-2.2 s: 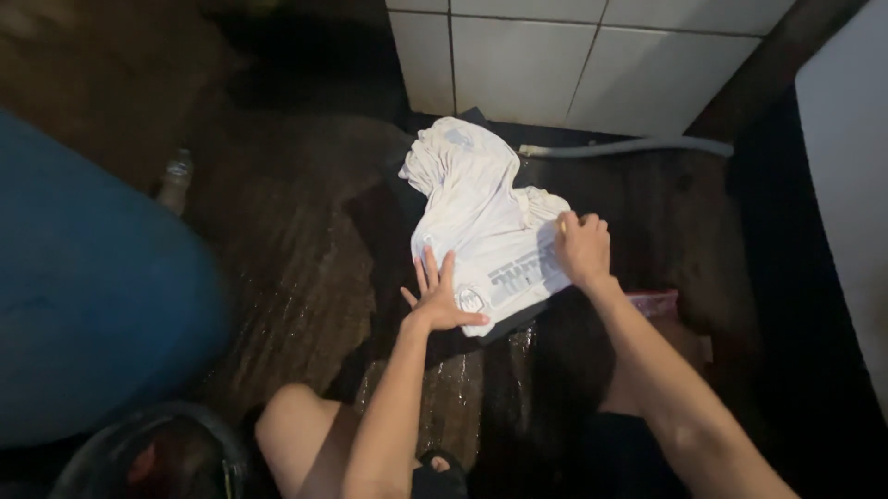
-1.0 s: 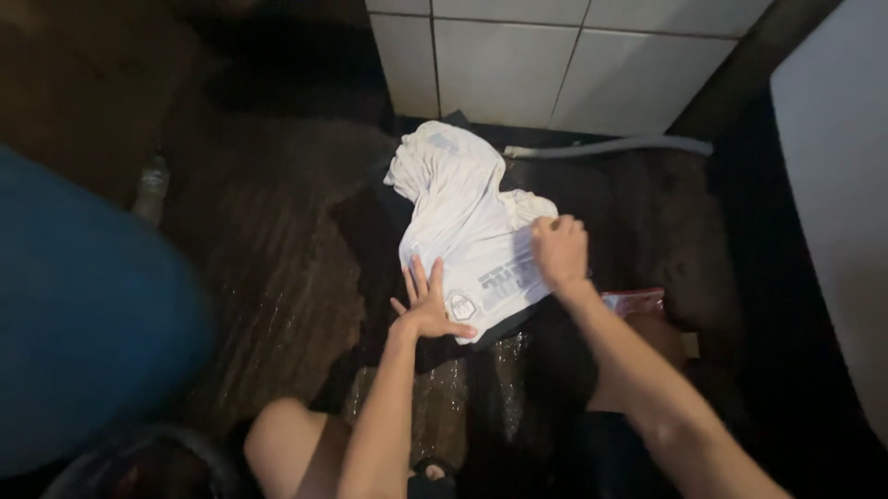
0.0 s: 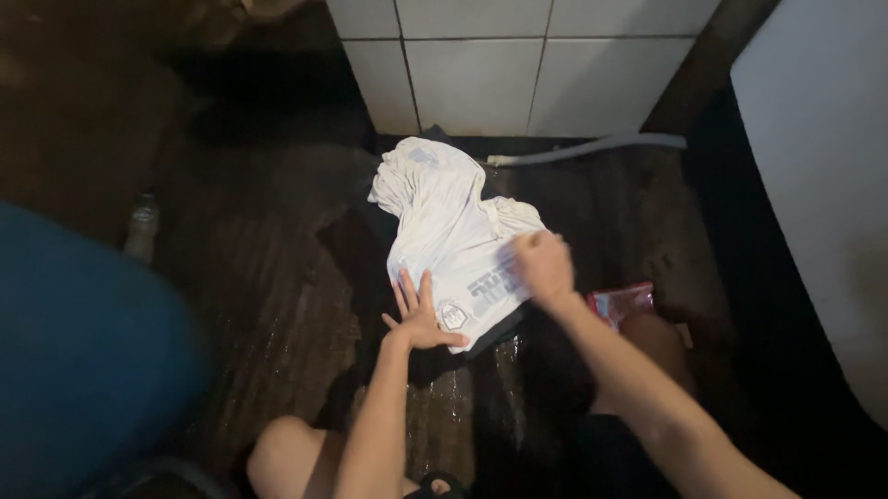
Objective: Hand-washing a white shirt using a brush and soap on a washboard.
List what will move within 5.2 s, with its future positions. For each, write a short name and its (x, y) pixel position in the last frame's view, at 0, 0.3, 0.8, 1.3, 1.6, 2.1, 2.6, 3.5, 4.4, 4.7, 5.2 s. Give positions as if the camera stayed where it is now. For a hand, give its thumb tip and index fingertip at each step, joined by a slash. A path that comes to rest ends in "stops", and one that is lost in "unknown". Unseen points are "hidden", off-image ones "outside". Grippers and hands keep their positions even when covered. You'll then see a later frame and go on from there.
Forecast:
wooden scrub brush: (530, 249) (568, 238) (518, 252) (528, 272) (517, 279) (531, 269) (544, 242) (593, 246) (559, 266) (527, 240) (561, 235)
left hand: (466, 348)/(420, 270) (466, 347)/(421, 270) (463, 276)/(437, 272) (483, 283)/(468, 272) (466, 276)/(463, 278) (454, 270)/(458, 274) (489, 291)/(469, 276) (479, 288)/(465, 308) (418, 258)/(418, 262) (438, 264)/(438, 259) (447, 272)/(421, 251)
right hand: (521, 236)/(524, 253) (581, 213)/(575, 207) (512, 266)/(513, 243) (518, 280)/(524, 263) (504, 294)/(514, 276) (517, 287)/(523, 273) (532, 221)/(540, 207) (590, 221)/(600, 208) (547, 279)/(543, 270) (511, 250)/(524, 238) (546, 236)/(554, 228)

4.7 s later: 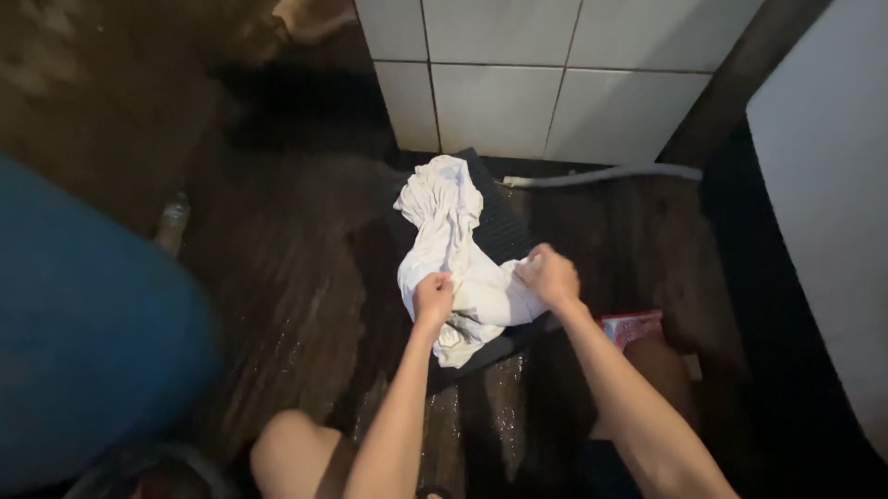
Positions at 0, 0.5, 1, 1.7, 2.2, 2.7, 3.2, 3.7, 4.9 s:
wooden scrub brush: (536, 261) (562, 257) (566, 292) (571, 277) (582, 252) (506, 287) (513, 284) (518, 265) (529, 272)
left hand: (449, 279)/(449, 274) (457, 287)/(433, 265) (488, 324)/(485, 317) (522, 327)/(524, 314) (512, 332)/(486, 286) (499, 343)/(474, 285) (485, 323)/(470, 282) (487, 342)/(459, 284) (482, 335)/(432, 293)
right hand: (520, 269)/(533, 259) (555, 258)/(563, 251) (549, 270)/(551, 252) (551, 266)/(551, 245) (561, 251)/(562, 250) (497, 294)/(510, 280) (512, 297)/(516, 269) (512, 280)/(510, 264) (512, 280)/(513, 268)

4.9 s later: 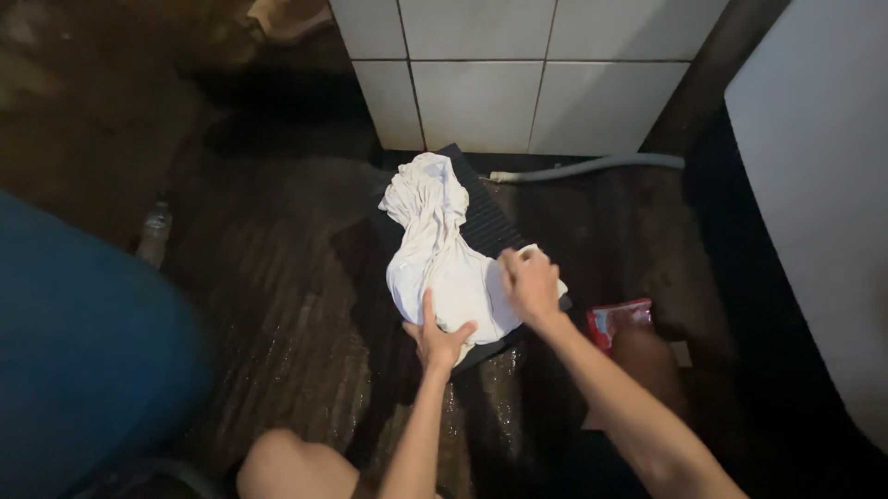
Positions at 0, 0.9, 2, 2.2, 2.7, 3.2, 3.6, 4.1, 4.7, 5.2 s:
white shirt: (444, 258) (427, 268) (395, 302) (393, 304) (394, 299) (407, 290) (444, 271) (453, 268) (455, 277) (444, 281)
wooden scrub brush: (520, 263) (520, 312) stops
dark ridged washboard: (483, 236) (472, 247) (441, 284) (439, 283) (435, 277) (456, 270) (490, 255) (502, 251) (504, 250) (497, 252)
yellow plastic dipper: hidden (533, 270) (490, 273) (486, 275) (500, 257) (530, 216) (578, 213) (577, 262) (560, 281) (560, 281)
left hand: (476, 327)/(424, 288) (440, 333)/(396, 297) (390, 378)/(360, 339) (388, 378)/(359, 339) (385, 377)/(360, 339) (404, 360)/(374, 320) (444, 339)/(411, 296) (459, 345)/(423, 302) (434, 311)/(382, 310) (427, 306)/(408, 302)
right hand: (503, 270)/(504, 258) (525, 279)/(530, 286) (493, 301)/(496, 299) (490, 291)/(501, 303) (521, 270)/(532, 296) (557, 234)/(555, 259) (602, 232)/(594, 254) (597, 276)/(586, 297) (585, 279)/(588, 284) (551, 265)/(537, 273)

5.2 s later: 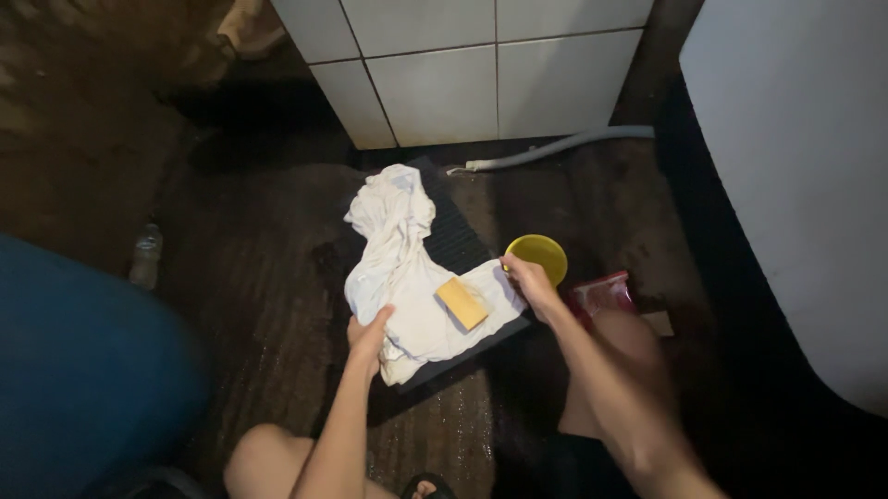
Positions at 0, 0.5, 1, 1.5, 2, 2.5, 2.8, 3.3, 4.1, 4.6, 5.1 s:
white shirt: (408, 280) (382, 305) (380, 303) (379, 304) (366, 296) (360, 290) (366, 293) (368, 286) (354, 288) stops
wooden scrub brush: (462, 304) (462, 304) (462, 304) (462, 304) (462, 304) (462, 304) (388, 308) (360, 310) (386, 283) (387, 281) (399, 290)
dark ridged washboard: (451, 247) (426, 268) (418, 268) (408, 268) (391, 255) stops
left hand: (392, 307)/(376, 304) (365, 336)/(345, 332) (359, 335)/(332, 329) (357, 340)/(332, 330) (455, 382)/(414, 310) (453, 373)/(411, 300) (444, 346)/(408, 298) (431, 356)/(393, 303) (450, 360)/(404, 305) (436, 338)/(417, 305) (427, 334)/(403, 301)
right hand: (510, 254)/(501, 262) (490, 277)/(476, 273) (482, 287)/(472, 288) (468, 309)/(487, 320) (512, 244)/(505, 252) (519, 252)/(515, 252) (454, 272)/(451, 289) (417, 323)/(416, 291) (438, 284)/(431, 253) (433, 280)/(428, 250) (438, 290)/(433, 270)

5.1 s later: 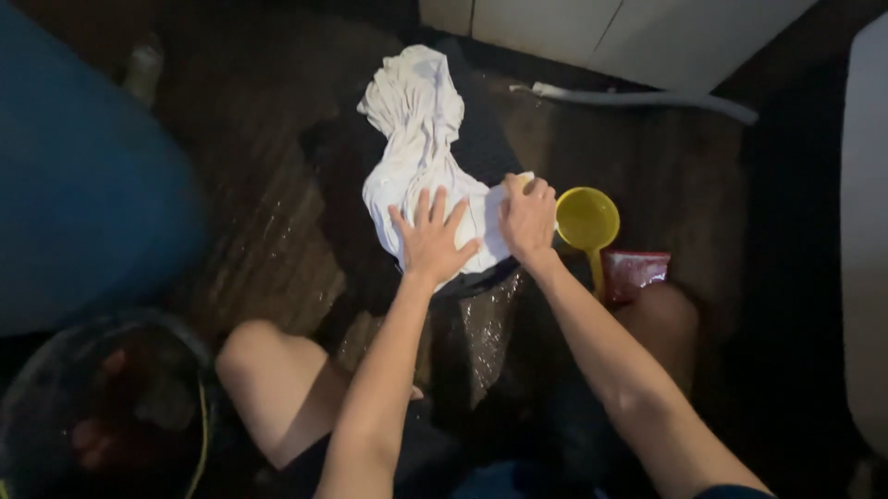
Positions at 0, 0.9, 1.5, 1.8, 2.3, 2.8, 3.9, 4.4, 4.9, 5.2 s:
wooden scrub brush: (518, 189) (529, 169) (490, 198) (534, 164) (541, 164) (534, 161) (480, 217) (505, 187) (513, 171) (506, 213)
right hand: (505, 201)/(508, 178) (510, 176)/(514, 164) (477, 205)/(481, 196) (514, 169)/(521, 160) (524, 166)/(530, 158) (520, 166)/(524, 154) (469, 229)/(475, 214) (484, 200)/(492, 188) (496, 185)/(500, 179) (486, 227)/(492, 210)

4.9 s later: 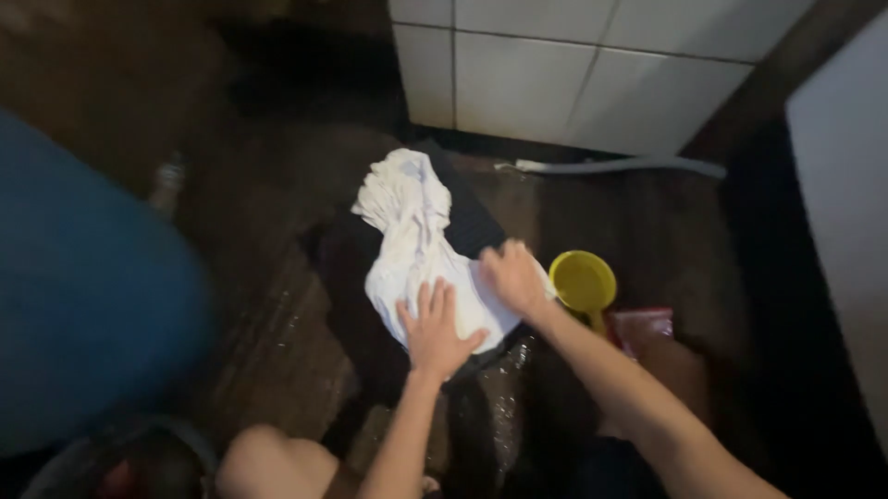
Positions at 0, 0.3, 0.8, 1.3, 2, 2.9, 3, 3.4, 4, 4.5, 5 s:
wooden scrub brush: (499, 259) (497, 299) (482, 300) (485, 306) (513, 237) (543, 241) (513, 270) (497, 246) (469, 291) (492, 285) (462, 292)
right hand: (486, 271)/(489, 266) (481, 313)/(484, 296) (477, 311)/(475, 297) (482, 313)/(480, 298) (494, 242)/(502, 237) (523, 249)/(530, 242) (500, 278)/(503, 275) (483, 259)/(485, 254) (453, 302)/(458, 293) (477, 296)/(481, 287) (454, 298)/(452, 291)

